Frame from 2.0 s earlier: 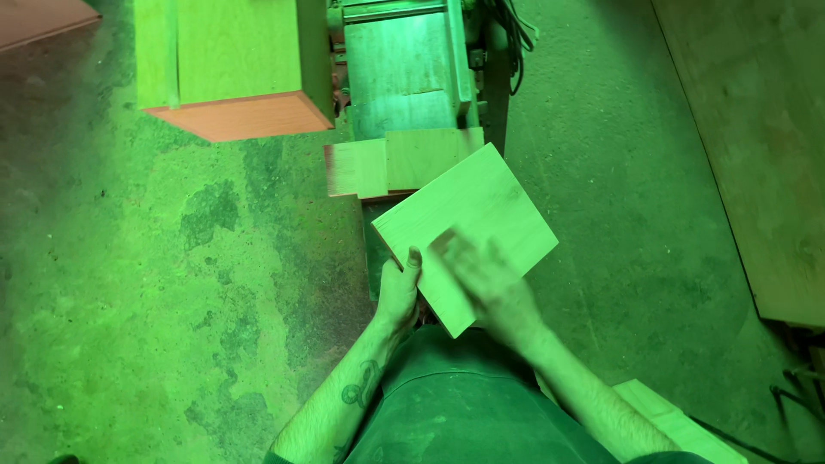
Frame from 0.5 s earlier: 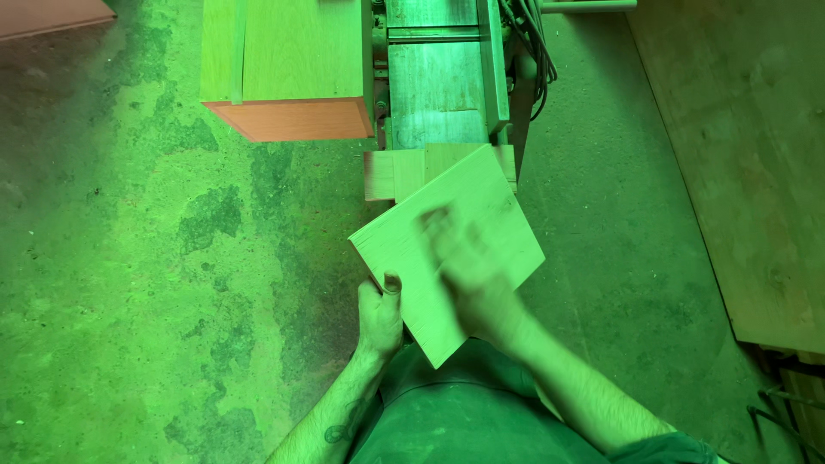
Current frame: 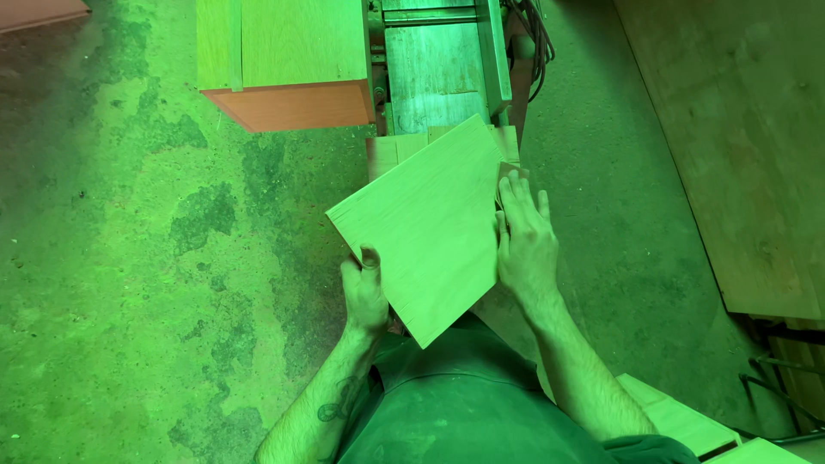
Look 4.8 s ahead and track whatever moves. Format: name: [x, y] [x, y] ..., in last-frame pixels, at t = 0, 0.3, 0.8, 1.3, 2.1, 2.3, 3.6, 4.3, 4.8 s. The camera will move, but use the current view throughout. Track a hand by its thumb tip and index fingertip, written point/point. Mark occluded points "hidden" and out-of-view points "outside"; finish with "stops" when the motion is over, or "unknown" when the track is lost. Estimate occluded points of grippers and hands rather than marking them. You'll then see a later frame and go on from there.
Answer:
square plywood board: [429, 228] [436, 216] [442, 213] [463, 201] [507, 231] [518, 236] [480, 231] [459, 247] [433, 267]
flat sanding block: [513, 193] [474, 227] [542, 199] [519, 229] [518, 232] [550, 199] [571, 256] [530, 239] [475, 276]
left hand: [368, 229]/[400, 248] [367, 226]/[397, 238] [373, 212]/[402, 221] [390, 217]/[406, 217] [438, 253]/[468, 278] [453, 254]/[473, 283] [465, 250]/[465, 229] [465, 241]/[460, 229] [436, 246]/[424, 256]
right hand: [482, 225]/[480, 204] [463, 258]/[459, 227] [509, 243]/[509, 208] [523, 260]/[510, 223] [514, 265]/[505, 227] [530, 237]/[525, 202] [584, 255]/[573, 242] [544, 247]/[525, 222] [492, 287]/[468, 272]

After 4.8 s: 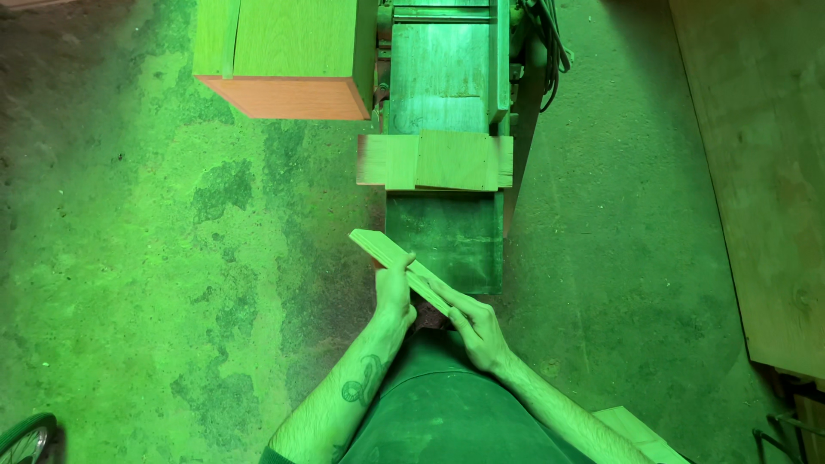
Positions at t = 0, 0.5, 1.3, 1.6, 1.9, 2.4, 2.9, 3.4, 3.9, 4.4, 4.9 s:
square plywood board: [404, 272] [430, 253] [434, 246] [452, 250] [469, 260] [470, 272] [462, 261] [452, 250] [426, 248] [420, 254] [425, 279]
flat sanding block: [436, 289] [470, 256] [467, 253] [413, 289] [417, 263] [502, 188] [449, 242] [509, 229] [553, 266] [516, 296] [490, 271]
left hand: [415, 251]/[405, 258] [384, 293]/[394, 272] [369, 273]/[399, 249] [382, 275]/[409, 253] [394, 283]/[419, 262] [379, 280]/[412, 260] [381, 281]/[420, 262] [392, 266]/[427, 256] [367, 250]/[379, 246] [424, 266]/[439, 240] [448, 288]/[467, 263]
right hand: [449, 303]/[430, 284] [460, 282]/[453, 248] [458, 291]/[453, 265] [422, 314]/[409, 279] [419, 290]/[416, 254] [489, 238]/[469, 191] [445, 278]/[442, 235] [473, 273]/[471, 229] [566, 272]/[561, 249] [536, 297]/[522, 279] [497, 283]/[488, 252]

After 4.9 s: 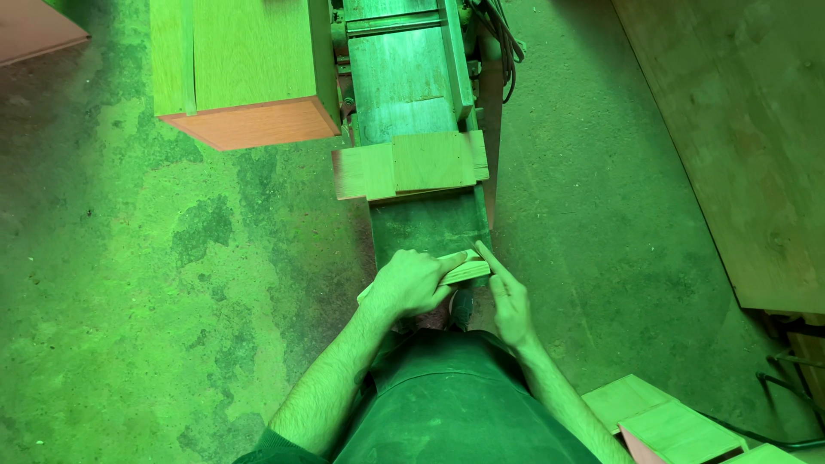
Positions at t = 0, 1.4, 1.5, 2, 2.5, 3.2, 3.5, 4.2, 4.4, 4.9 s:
square plywood board: [425, 281] [377, 265] [383, 264] [385, 260] [388, 263] [408, 270] [431, 269] [436, 258] stops
flat sanding block: [487, 262] [431, 251] [441, 249] [452, 248] [447, 252] [480, 266] [482, 246] [442, 265] [477, 258] [455, 262]
left hand: [449, 285]/[462, 258] [353, 280]/[363, 270] [354, 280]/[363, 272] [354, 276]/[358, 271] [356, 276]/[357, 275] [419, 276]/[421, 267] [437, 276]/[434, 262] [398, 272]/[400, 262] stops
right hand: [496, 273]/[482, 244] [419, 263]/[421, 233] [432, 259]/[436, 230] [448, 257]/[449, 233] [442, 264]/[442, 234] [482, 268]/[471, 246] [478, 262]/[472, 225] [445, 283]/[422, 259] [479, 273]/[456, 246] [449, 278]/[431, 254]

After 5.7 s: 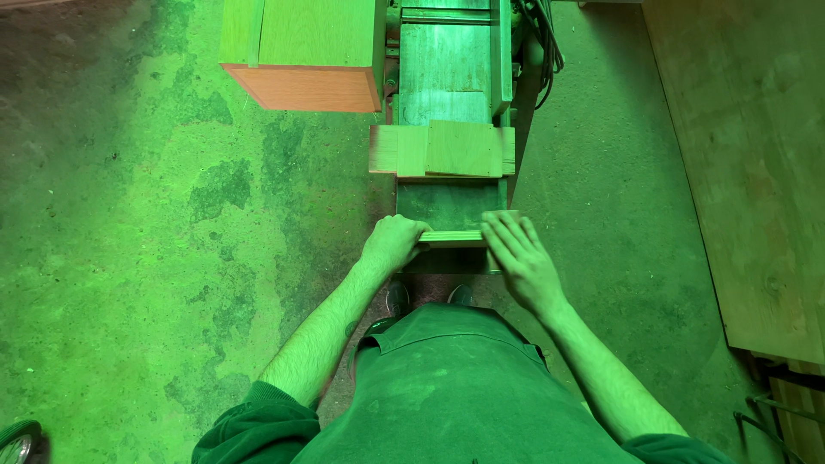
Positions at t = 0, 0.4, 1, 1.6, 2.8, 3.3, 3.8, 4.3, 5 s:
square plywood board: [455, 240] [459, 237] [459, 238] [461, 239] [457, 228] [430, 235] [443, 235] stops
flat sanding block: [500, 241] [447, 240] [444, 239] [405, 239] [576, 281] [543, 282] [512, 249] [413, 235] [453, 232]
left hand: [422, 246]/[423, 238] [421, 247]/[421, 238] [421, 246]/[427, 230] [415, 248]/[424, 230] [435, 242]/[433, 227] [443, 235]/[445, 235] [387, 247]/[397, 234] [387, 245]/[400, 233] [394, 242]/[405, 234]
right hand: [489, 253]/[478, 228] [446, 257]/[429, 230] [442, 252]/[426, 227] [402, 256]/[386, 233] [582, 277]/[581, 266] [549, 279]/[541, 264] [510, 262]/[507, 231] [415, 241]/[401, 216] [448, 238]/[438, 216]

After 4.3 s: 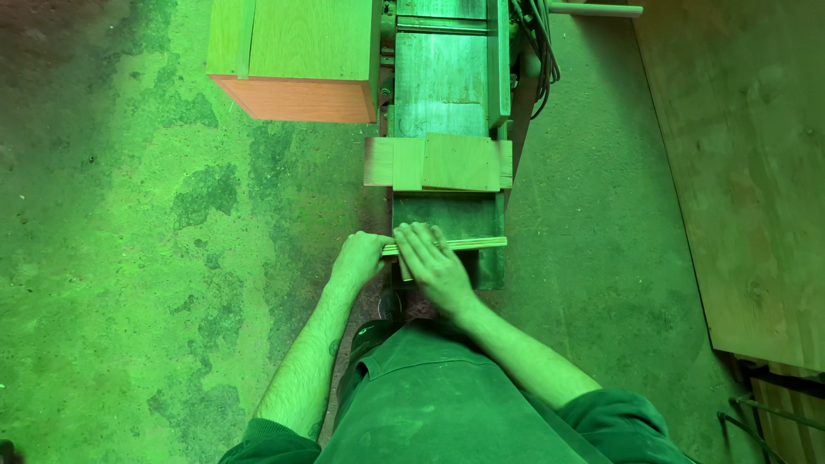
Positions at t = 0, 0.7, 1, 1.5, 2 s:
flat sanding block: [412, 253] [454, 249] [439, 245] [503, 241] [496, 240]
right hand: [415, 259]/[401, 233] [448, 255]/[439, 234] [431, 250]/[428, 226] [488, 247]/[512, 221] [495, 241]/[505, 218]

